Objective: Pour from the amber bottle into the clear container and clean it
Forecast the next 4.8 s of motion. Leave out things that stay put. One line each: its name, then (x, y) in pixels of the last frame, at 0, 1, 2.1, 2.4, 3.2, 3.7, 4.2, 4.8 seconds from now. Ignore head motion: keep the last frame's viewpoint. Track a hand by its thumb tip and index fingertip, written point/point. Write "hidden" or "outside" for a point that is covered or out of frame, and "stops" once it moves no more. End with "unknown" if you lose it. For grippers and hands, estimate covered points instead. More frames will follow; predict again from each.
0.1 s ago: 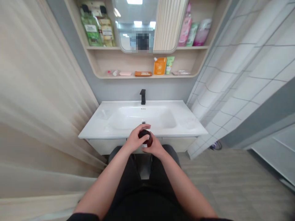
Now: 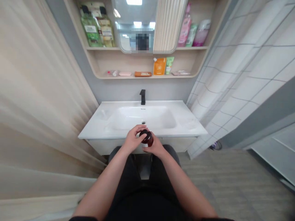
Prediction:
amber bottle: (147, 138) (147, 138) (149, 122) (148, 122) (136, 119) (135, 121) (133, 119) (132, 118)
black bottle cap: (143, 133) hidden (94, 126) stops
clear container: (190, 125) (190, 125) (190, 125) (190, 125) (190, 125) (192, 123) (154, 118) (146, 121)
left hand: (147, 134)/(146, 126) (112, 122)/(112, 122) (96, 125)/(92, 124) (126, 122)/(124, 119) (140, 122)/(135, 117) (139, 125)/(135, 117) (137, 123)/(133, 115) (135, 123)/(132, 116)
right hand: (142, 148)/(143, 133) (143, 147)/(145, 133) (144, 129)/(148, 120) (144, 129)/(147, 119) (157, 125)/(160, 121) (185, 124)/(198, 120) (149, 122)/(154, 112) (144, 125)/(147, 118)

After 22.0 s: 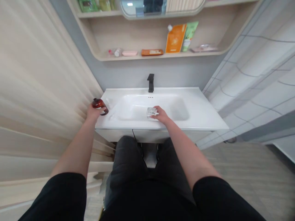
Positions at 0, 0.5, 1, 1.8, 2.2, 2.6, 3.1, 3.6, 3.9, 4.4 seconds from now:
white pump head with tube: (112, 115) (112, 115) (112, 115) (113, 115) (122, 114) (138, 107) (144, 103) (150, 104) stops
left hand: (106, 108)/(99, 105) (88, 114)/(86, 110) (101, 122)/(100, 121) (116, 119)/(113, 116) (124, 116)/(124, 113) (138, 109)/(140, 105) (144, 105)/(146, 103) (148, 106)/(151, 104) (149, 107)/(152, 106) (149, 109)/(152, 106)

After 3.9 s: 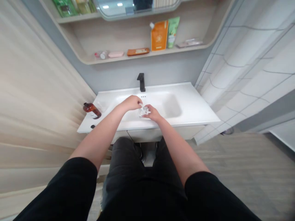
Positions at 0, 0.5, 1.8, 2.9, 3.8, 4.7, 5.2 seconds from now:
clear container: (144, 112) (144, 111) (144, 112) (143, 114) (142, 114) (197, 101) (194, 101)
white pump head with tube: (141, 106) (141, 106) (141, 108) (141, 110) (140, 110) (200, 97) (198, 96)
left hand: (140, 107)/(143, 106) (140, 109)/(144, 105) (142, 111)/(140, 103) (144, 111)/(142, 109) (144, 111)/(143, 109) (148, 114)/(146, 109) (146, 115)/(148, 111)
right hand: (142, 117)/(145, 108) (142, 116)/(145, 108) (144, 117)/(145, 109) (143, 118)/(144, 109) (142, 118)/(144, 110) (192, 100)/(203, 98) (155, 114)/(155, 112)

